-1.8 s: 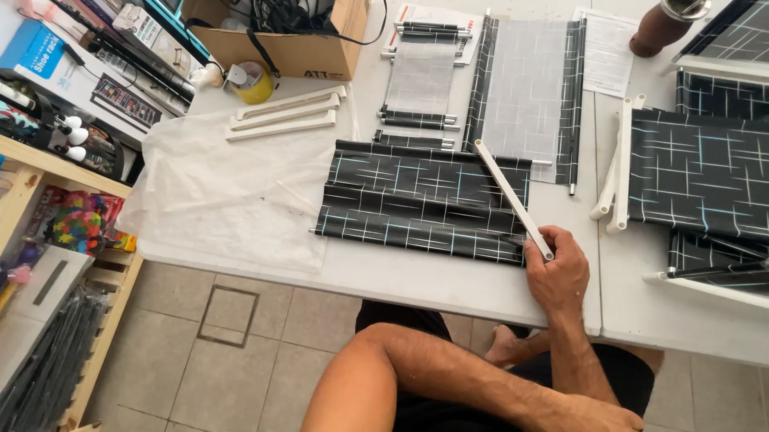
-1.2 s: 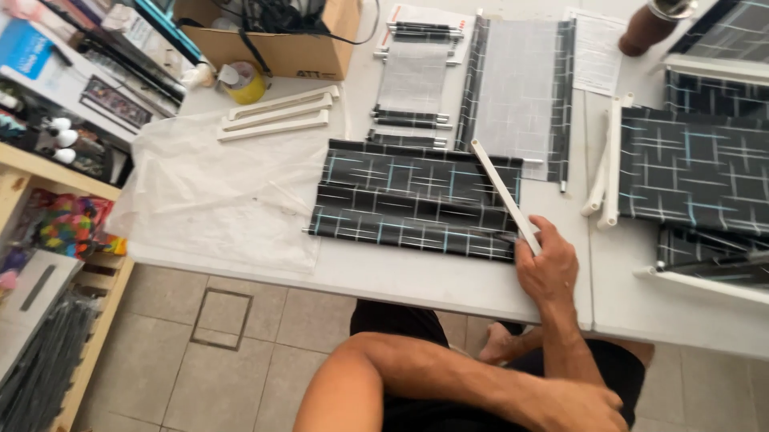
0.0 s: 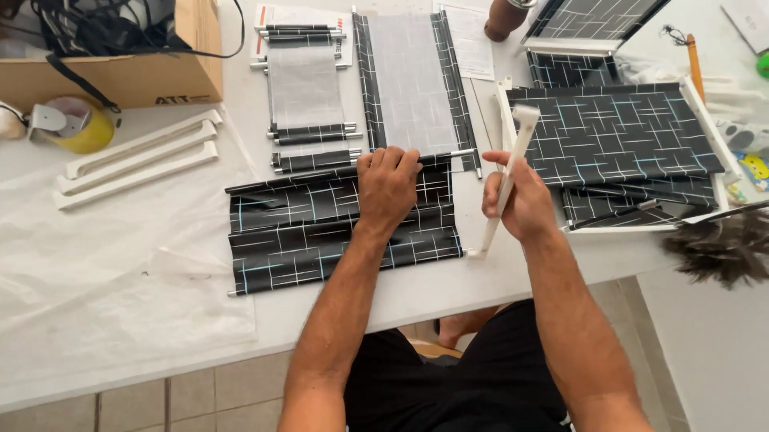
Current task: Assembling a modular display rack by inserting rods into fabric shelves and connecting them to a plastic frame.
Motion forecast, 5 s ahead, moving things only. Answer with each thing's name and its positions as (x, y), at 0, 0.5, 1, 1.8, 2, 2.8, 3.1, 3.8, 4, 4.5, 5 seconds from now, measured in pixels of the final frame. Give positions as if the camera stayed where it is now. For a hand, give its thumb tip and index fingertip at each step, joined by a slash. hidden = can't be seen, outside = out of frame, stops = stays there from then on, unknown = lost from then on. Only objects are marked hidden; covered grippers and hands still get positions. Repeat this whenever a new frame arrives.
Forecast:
black patterned fabric shelf with rods: (345, 226) (339, 228) (335, 228) (332, 227) (330, 226) (326, 230) (326, 229) (328, 226) (328, 225) (344, 220) (363, 217)
white plastic frame bar: (503, 184) (480, 209) (479, 210) (464, 210) (464, 207) (469, 213) (468, 210) (454, 203) (454, 203) (475, 188) (485, 187)
left hand: (417, 162)/(416, 160) (416, 160)/(414, 159) (413, 159)/(411, 157) (409, 157)/(411, 163) (406, 155)/(407, 161) (407, 160)/(410, 166) (409, 161)/(411, 166) (398, 158)/(404, 147) (425, 177)/(428, 181) (460, 247)/(457, 244) (476, 243)/(472, 245)
right hand: (519, 161)/(488, 155) (473, 167)/(468, 133) (483, 165)/(479, 133) (469, 165)/(469, 132) (469, 162)/(466, 131) (480, 148)/(464, 126) (479, 148)/(464, 129) (471, 167)/(480, 146) (467, 243)/(479, 217) (479, 260)/(486, 216) (489, 255)/(491, 216)

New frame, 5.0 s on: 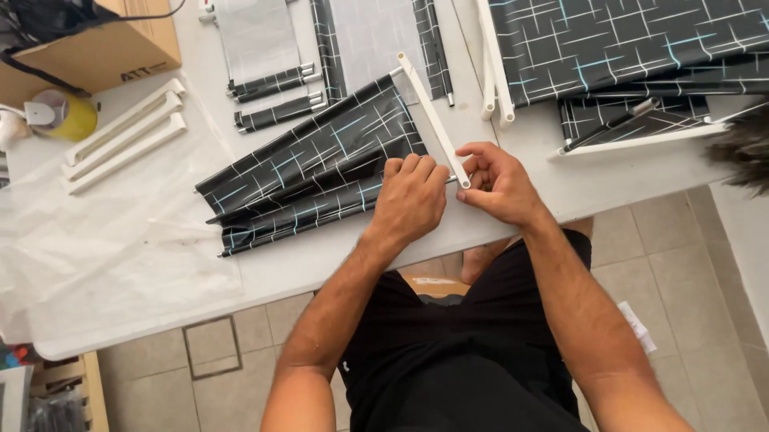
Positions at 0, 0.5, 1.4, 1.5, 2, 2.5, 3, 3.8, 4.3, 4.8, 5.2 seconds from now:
black patterned fabric shelf with rods: (318, 170) (318, 169) (324, 174) (324, 174) (212, 131) (328, 92) (328, 83) (336, 186) (325, 191) (311, 205) (311, 205)
white plastic frame bar: (433, 120) (436, 123) (434, 121) (435, 121) (409, 146) (350, 194) (359, 199) (264, 211) (224, 216) stops
white plastic frame bar: (127, 157) (127, 157) (127, 157) (127, 157) (127, 157) (127, 157) (127, 157) (127, 157) (129, 160) (183, 195) (459, 185)
left hand: (439, 185)/(437, 186) (437, 182)/(437, 192) (426, 240)/(410, 214) (384, 237)/(384, 221) (311, 208)/(305, 182) (279, 183)/(279, 179) (293, 179)/(292, 173) (235, 109)/(244, 113) (170, 147)/(165, 140) (188, 241)/(152, 243) (433, 264)/(423, 265)
right hand: (460, 195)/(460, 151) (461, 198)/(458, 161) (458, 187)/(464, 142) (459, 190)/(461, 146) (451, 209)/(472, 157) (418, 126)/(426, 140) (412, 126)/(422, 141) (465, 198)/(467, 194) (470, 194)/(474, 191) (457, 222)/(457, 217) (437, 198)/(426, 153)

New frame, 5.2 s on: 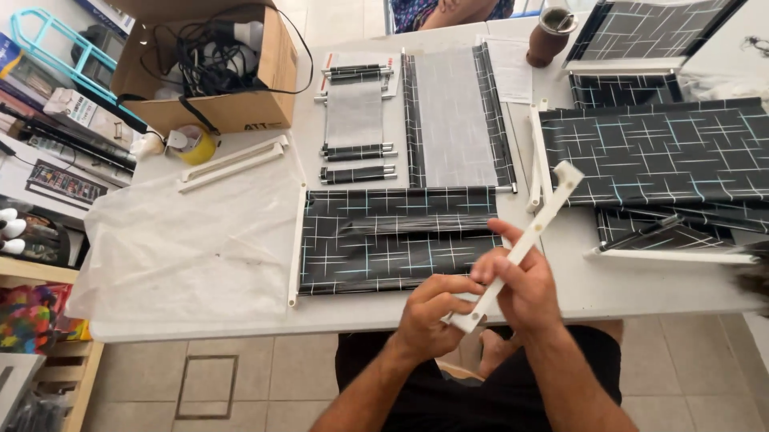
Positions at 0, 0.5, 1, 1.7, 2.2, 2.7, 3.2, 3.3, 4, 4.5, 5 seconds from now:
black patterned fabric shelf with rods: (400, 239) (398, 241) (399, 239) (389, 232) (387, 234) stops
white plastic frame bar: (519, 248) (540, 238) (539, 243) (525, 222) (527, 224) (521, 223) (516, 227) (514, 228) (501, 223) (496, 225) (505, 220)
left hand: (486, 314)/(478, 312) (463, 201)/(460, 187) (452, 195)/(457, 195) (461, 183)/(458, 188) (459, 184)/(458, 185) (462, 184)/(459, 184) (461, 183)/(457, 185) (460, 183)/(457, 184) (453, 182)/(454, 186) (453, 181)/(454, 187) (433, 185)/(448, 171)
right hand: (494, 260)/(489, 223) (546, 234)/(541, 210) (547, 238)/(549, 207) (535, 196)/(537, 160) (545, 185)/(549, 149) (532, 185)/(531, 157) (528, 188)/(527, 160) (528, 191)/(528, 162) (511, 190)/(522, 159) (506, 192)/(516, 161) (502, 255)/(524, 206)

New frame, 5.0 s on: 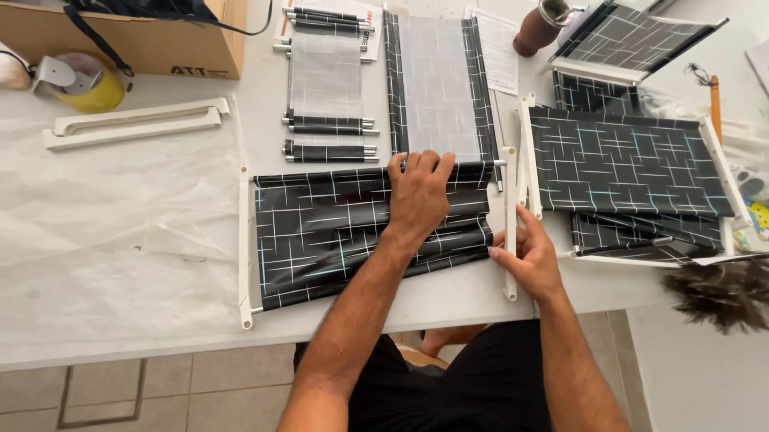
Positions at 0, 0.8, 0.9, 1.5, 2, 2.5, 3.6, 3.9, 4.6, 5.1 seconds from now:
black patterned fabric shelf with rods: (373, 228) (380, 222) (381, 220) (389, 221) (400, 225) (414, 219) (413, 209) (426, 211) (441, 219) (429, 218)
white plastic frame bar: (244, 247) (244, 247) (244, 247) (244, 247) (244, 247) (278, 213) (276, 192) (284, 193) (295, 201) (286, 208)
white plastic frame bar: (511, 223) (515, 218) (514, 215) (523, 217) (528, 217) (535, 224) stops
left hand: (432, 174)/(451, 161) (496, 268)/(491, 257) (496, 259)/(490, 261) (509, 281)/(503, 282) (512, 279)/(505, 289) (528, 289)/(525, 290) (510, 277)/(509, 285) (523, 281)/(523, 288) (542, 285)/(541, 295) (535, 287)/(533, 297)
right hand: (493, 255)/(518, 205) (508, 251)/(527, 208) (506, 248)/(526, 208) (520, 242)/(534, 214) (523, 241)/(531, 219) (535, 237)/(547, 229) stops

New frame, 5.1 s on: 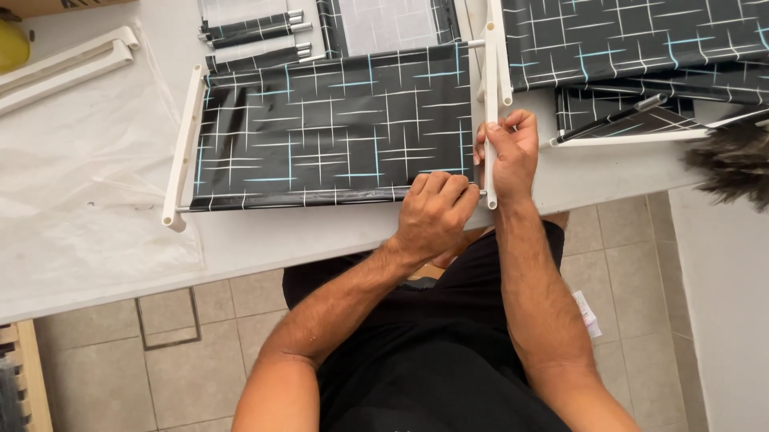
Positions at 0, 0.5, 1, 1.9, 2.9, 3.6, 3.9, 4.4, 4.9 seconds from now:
black patterned fabric shelf with rods: (336, 127) (335, 131) (336, 129) (338, 130) (343, 140) (343, 136) (339, 131) (356, 160) (355, 169)
white plastic frame bar: (184, 144) (184, 146) (184, 144) (189, 145) (211, 125) (207, 145) (195, 150) (205, 186) (203, 199)
white plastic frame bar: (490, 115) (491, 116) (490, 117) (492, 115) (482, 127) (501, 101) (497, 93) (527, 106) (522, 112)
left hand: (470, 189)/(472, 200) (465, 191)/(471, 200) (468, 192)/(472, 199) (470, 189)/(473, 200) (223, 157)/(189, 146) (157, 160)/(186, 179) (151, 163)/(172, 181) (112, 146)/(165, 161) (95, 156)/(157, 120)
right hand: (489, 124)/(509, 123) (489, 124)/(508, 123) (490, 125)/(509, 124) (492, 120)/(510, 122) (483, 121)/(472, 115) (503, 107)/(488, 83) (501, 102)/(486, 86) (542, 70)/(511, 94) (515, 59)/(488, 74)

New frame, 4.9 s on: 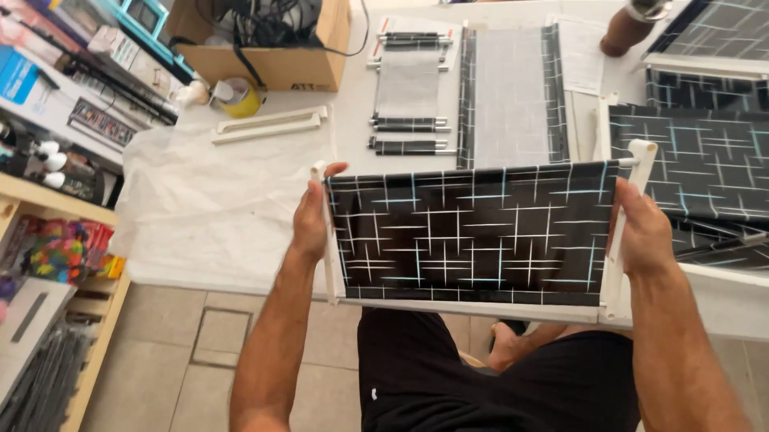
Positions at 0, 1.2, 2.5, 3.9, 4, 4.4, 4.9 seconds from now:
black patterned fabric shelf with rods: (473, 235) (479, 219) (471, 214) (738, 123) outside (719, 145) (719, 145)
white plastic frame bar: (326, 234) (328, 217) (314, 197) (550, 135) (589, 121) (612, 156) (612, 156)
white plastic frame bar: (624, 226) (655, 229) (651, 219) hidden hidden outside hidden
left hand: (312, 179)/(348, 167) (314, 164)/(339, 162) (318, 211)/(332, 211) (561, 155)/(562, 166) (604, 151)/(607, 157) (550, 209)/(541, 196) (578, 383)/(659, 340)
right hand: (623, 184)/(595, 191) (677, 181)/(632, 176) (658, 221)/(592, 207) (555, 266)/(570, 262) stops

